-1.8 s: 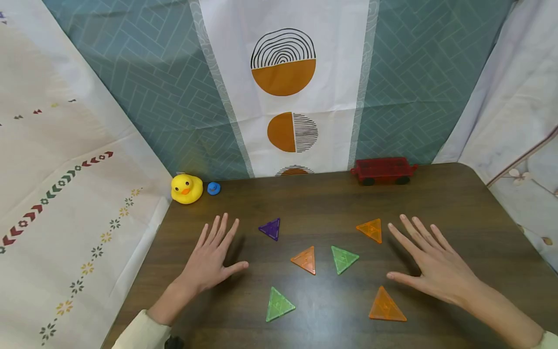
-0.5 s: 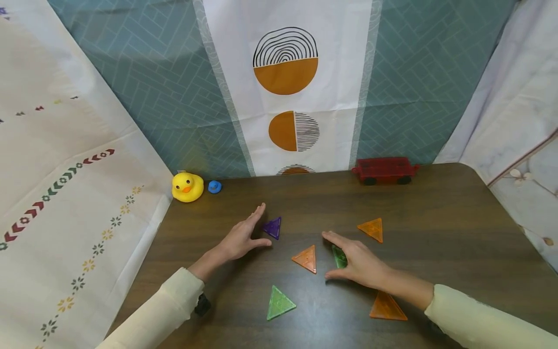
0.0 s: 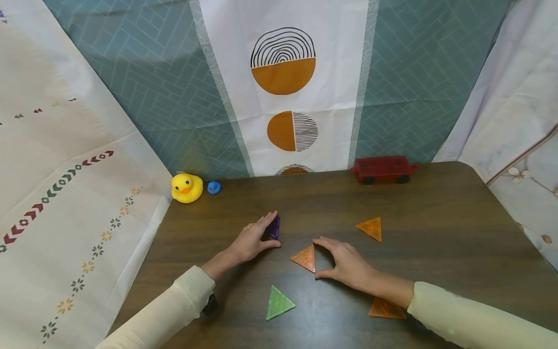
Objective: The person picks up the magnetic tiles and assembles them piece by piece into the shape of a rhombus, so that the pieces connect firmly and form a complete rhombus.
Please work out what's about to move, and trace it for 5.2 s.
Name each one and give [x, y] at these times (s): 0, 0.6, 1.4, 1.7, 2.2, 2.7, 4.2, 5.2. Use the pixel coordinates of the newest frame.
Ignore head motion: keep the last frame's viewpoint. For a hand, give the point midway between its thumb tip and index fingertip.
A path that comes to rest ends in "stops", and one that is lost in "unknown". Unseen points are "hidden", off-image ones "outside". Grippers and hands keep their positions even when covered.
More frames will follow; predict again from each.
purple triangular magnetic tile: [275, 228] [274, 230] [270, 230] [268, 229] [271, 230] [272, 234] [300, 239] [302, 245]
left hand: [276, 228] [278, 229] [276, 231] [274, 228] [271, 225] [269, 228] [296, 233] [300, 243]

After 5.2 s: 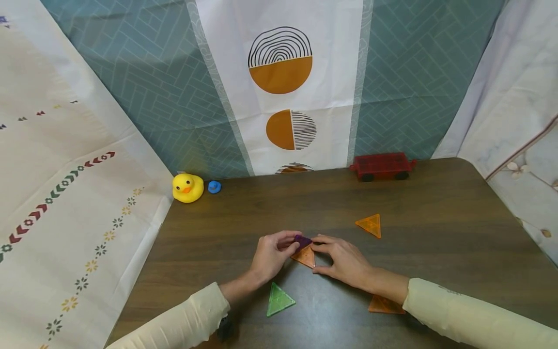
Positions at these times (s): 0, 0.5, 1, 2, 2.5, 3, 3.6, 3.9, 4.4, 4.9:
left hand: [299, 241] [299, 242] [298, 243] [283, 249] [278, 282] [278, 298] [277, 301] [278, 303] stops

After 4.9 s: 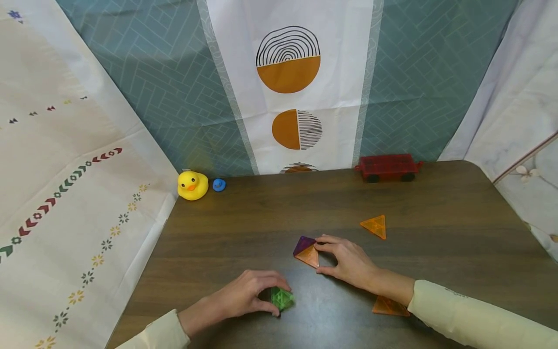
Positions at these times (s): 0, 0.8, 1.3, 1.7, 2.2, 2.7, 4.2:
green triangular magnetic tile: [282, 299] [288, 268] [298, 262] [303, 262] stops
left hand: [283, 305] [282, 266] [292, 263] [296, 262] [299, 263] [299, 262] [296, 259]

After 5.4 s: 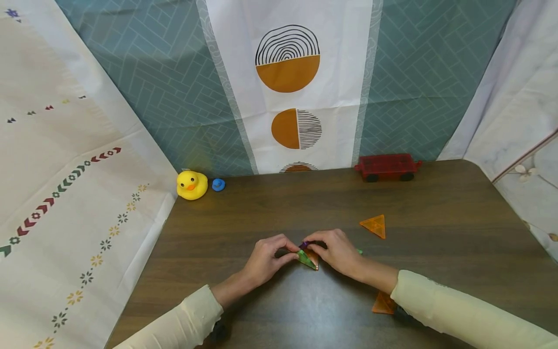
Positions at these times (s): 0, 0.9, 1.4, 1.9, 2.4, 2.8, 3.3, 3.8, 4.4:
left hand: [296, 257] [296, 255] [295, 252] [296, 255] [296, 255] [292, 253] [292, 223] [316, 233] [338, 268]
right hand: [302, 246] [303, 246] [308, 243] [307, 254] [311, 252] [336, 233] [370, 222] [374, 220] [374, 222]

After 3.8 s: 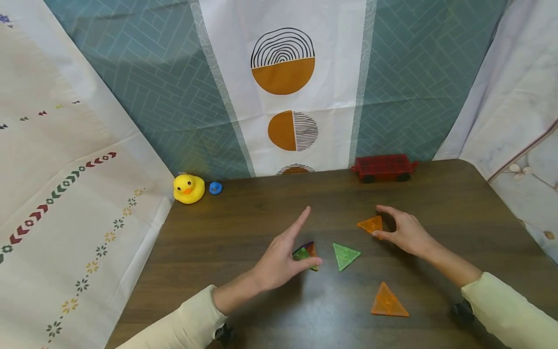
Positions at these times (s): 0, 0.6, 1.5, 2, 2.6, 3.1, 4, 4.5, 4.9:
orange triangular magnetic tile: [372, 225] [372, 225] [373, 224] [374, 223] [372, 223] [372, 222] [369, 223] [364, 225] [355, 232]
left hand: [313, 235] [336, 270] [348, 274] stops
right hand: [372, 221] [372, 223] [371, 223] [372, 221] [371, 217] [372, 219] [372, 221] [366, 226] [358, 235]

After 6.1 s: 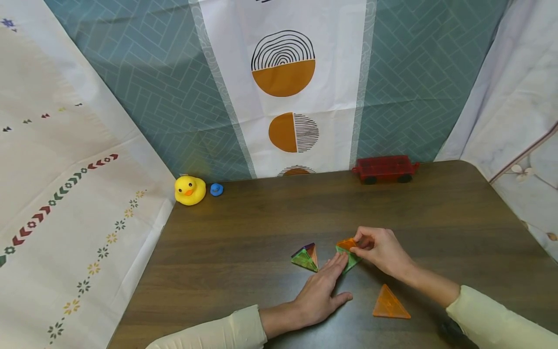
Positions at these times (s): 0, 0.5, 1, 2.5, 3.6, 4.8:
right hand: [351, 249] [349, 248] [347, 247] [373, 265] [374, 292] [381, 303]

